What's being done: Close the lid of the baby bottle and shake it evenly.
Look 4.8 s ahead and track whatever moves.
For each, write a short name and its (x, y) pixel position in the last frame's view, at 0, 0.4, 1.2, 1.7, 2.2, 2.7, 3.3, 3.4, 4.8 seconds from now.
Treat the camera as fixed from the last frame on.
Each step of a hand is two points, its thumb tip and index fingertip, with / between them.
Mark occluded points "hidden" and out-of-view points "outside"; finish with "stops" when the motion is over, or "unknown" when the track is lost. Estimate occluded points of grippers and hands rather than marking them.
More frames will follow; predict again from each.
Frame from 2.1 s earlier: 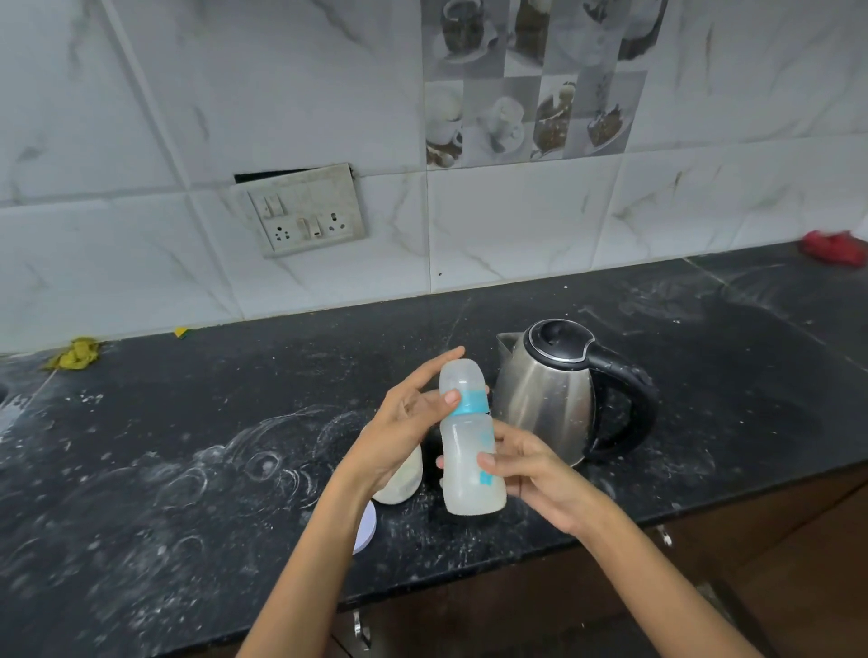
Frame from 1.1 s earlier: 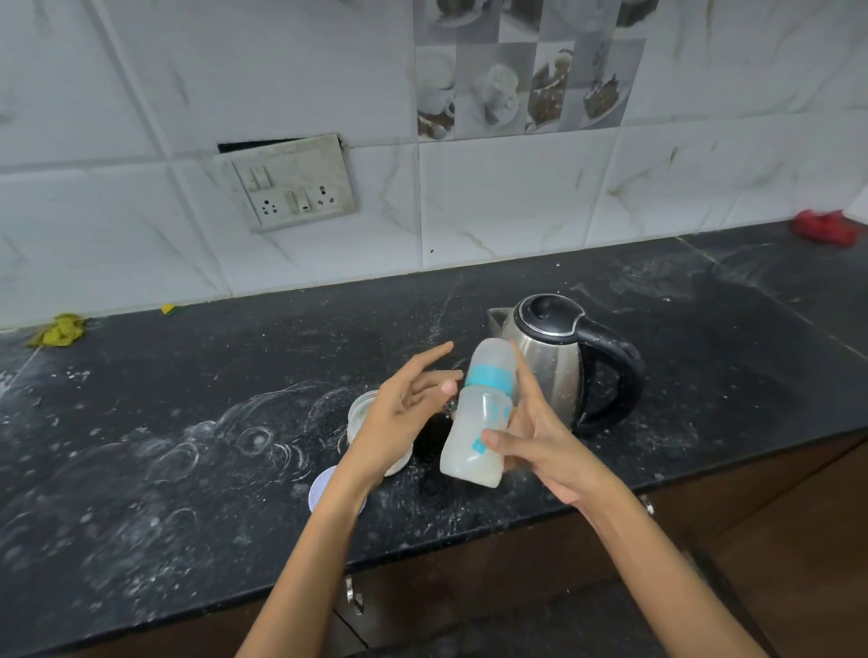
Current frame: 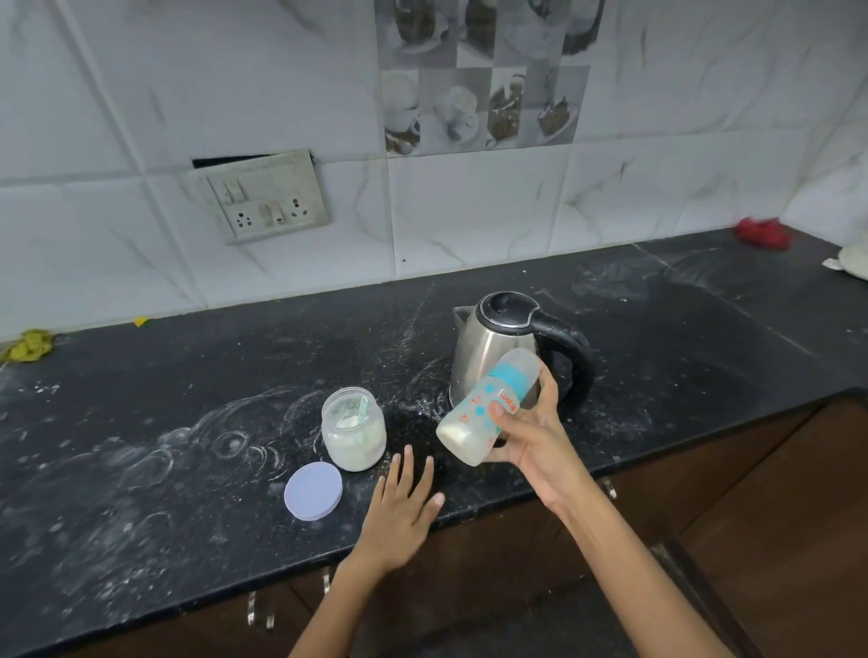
baby bottle with blue collar: (487, 407) (513, 401) (500, 431) (499, 413) (526, 397) (498, 455) (504, 441) (510, 436) (516, 413)
right hand: (485, 412)/(523, 355) (516, 403)/(538, 358) (500, 440)/(524, 362) (500, 425)/(528, 356) (519, 407)/(554, 352) (495, 468)/(514, 382) (502, 454)/(518, 369) (517, 443)/(522, 369) (495, 449)/(547, 354)

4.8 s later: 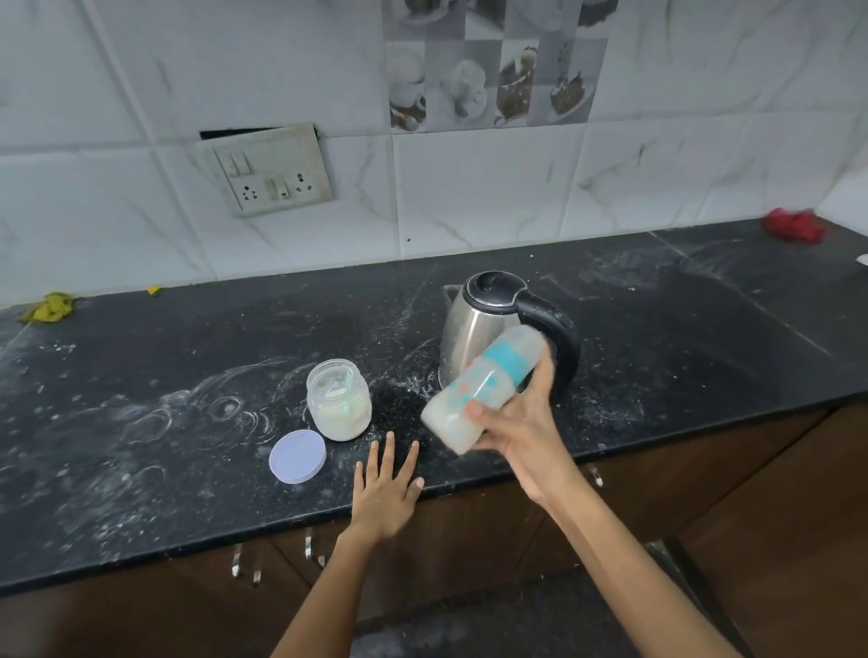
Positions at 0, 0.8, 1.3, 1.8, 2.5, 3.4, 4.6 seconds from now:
baby bottle with blue collar: (483, 388) (498, 384) (463, 430) (489, 390) (479, 409) (541, 372) (485, 385)
right hand: (458, 422)/(521, 332) (478, 401)/(525, 336) (454, 458)/(481, 356) (470, 411)/(512, 337) (469, 434)/(503, 345) (567, 362)/(503, 328) (480, 397)/(502, 332)

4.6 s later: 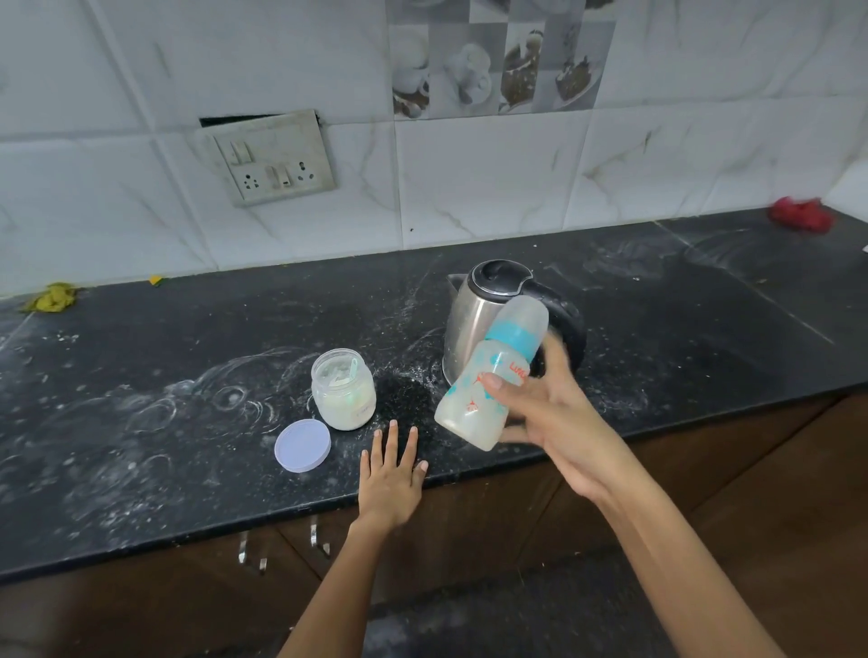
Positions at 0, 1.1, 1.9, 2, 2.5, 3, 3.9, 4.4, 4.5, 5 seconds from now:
baby bottle with blue collar: (492, 373) (464, 396) (520, 345) (468, 400) (514, 355) (493, 375) (483, 395) (468, 416) (475, 416) (482, 411)
right hand: (488, 384)/(509, 320) (464, 395)/(496, 327) (515, 350)/(549, 302) (469, 401)/(502, 324) (509, 367)/(547, 307) (491, 379)/(522, 312) (480, 402)/(508, 328) (469, 424)/(494, 346) (476, 426)/(480, 375) (484, 413)/(482, 366)

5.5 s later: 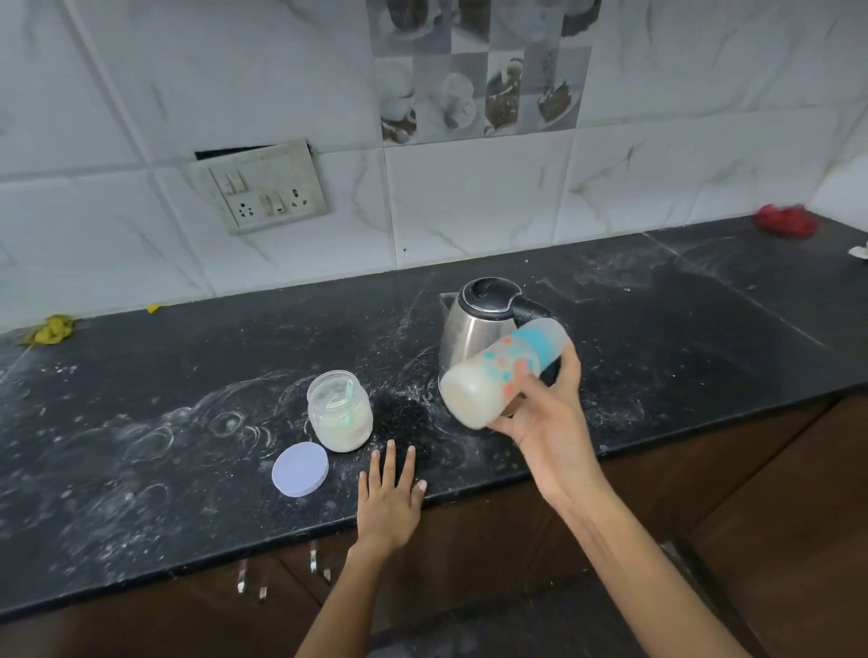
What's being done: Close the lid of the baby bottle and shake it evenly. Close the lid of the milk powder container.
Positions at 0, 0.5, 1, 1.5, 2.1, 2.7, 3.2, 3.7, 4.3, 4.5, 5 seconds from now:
baby bottle with blue collar: (502, 373) (469, 413) (463, 408) (443, 424) stops
clear milk powder jar: (339, 412) (339, 412) (339, 412) (339, 412) (339, 412) (339, 412) (341, 411) (328, 431) (337, 435) stops
round lavender jar lid: (300, 469) (300, 469) (300, 469) (300, 469) (302, 470) (324, 439) (366, 366) (357, 370) (325, 411) (324, 414) (330, 405)
left hand: (420, 476)/(407, 442) (417, 481)/(406, 444) (420, 476)/(408, 441) (420, 476)/(407, 441) (325, 479)/(280, 448) (335, 451)/(303, 414) (365, 416)/(319, 382) (345, 443)/(311, 395) (355, 437)/(314, 416) stops
right hand: (496, 382)/(532, 323) (470, 415)/(502, 337) (448, 431)/(485, 355) (433, 449)/(456, 403) (367, 475)/(365, 450) (342, 413)/(325, 421) (344, 371)/(360, 329) (338, 376)/(343, 340) (335, 429)/(293, 407) (328, 429)/(300, 401) (343, 426)/(300, 401)

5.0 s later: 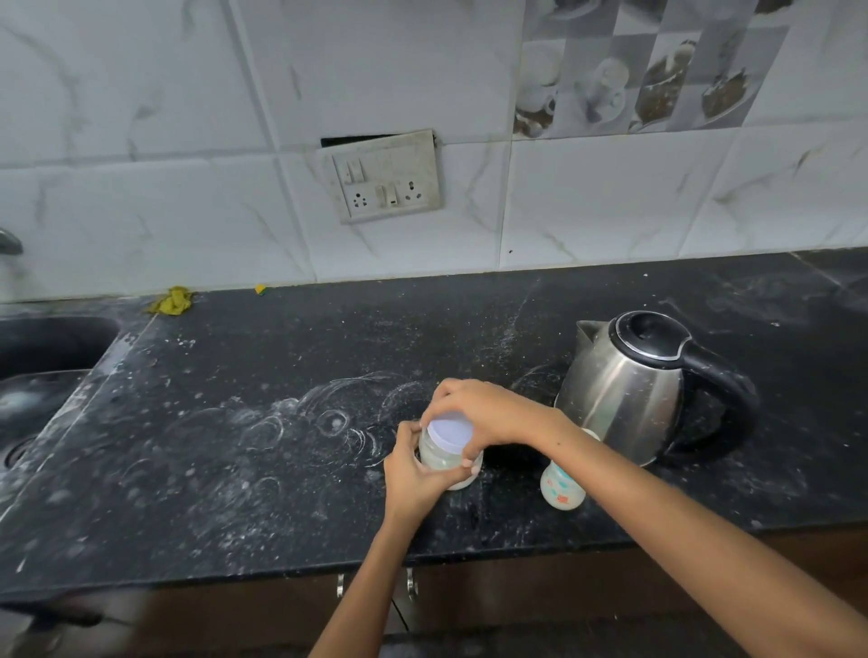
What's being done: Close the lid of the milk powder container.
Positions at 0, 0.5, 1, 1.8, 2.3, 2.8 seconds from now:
left hand: (475, 467)/(433, 436) (478, 470)/(440, 435) (480, 470)/(437, 433) (479, 468)/(435, 434) (480, 468)/(434, 430) (455, 460)/(436, 445)
right hand: (468, 459)/(422, 424) (446, 457)/(430, 419) (443, 456)/(428, 411) (435, 437)/(456, 408) (471, 420)/(485, 411) (429, 443)/(452, 404)

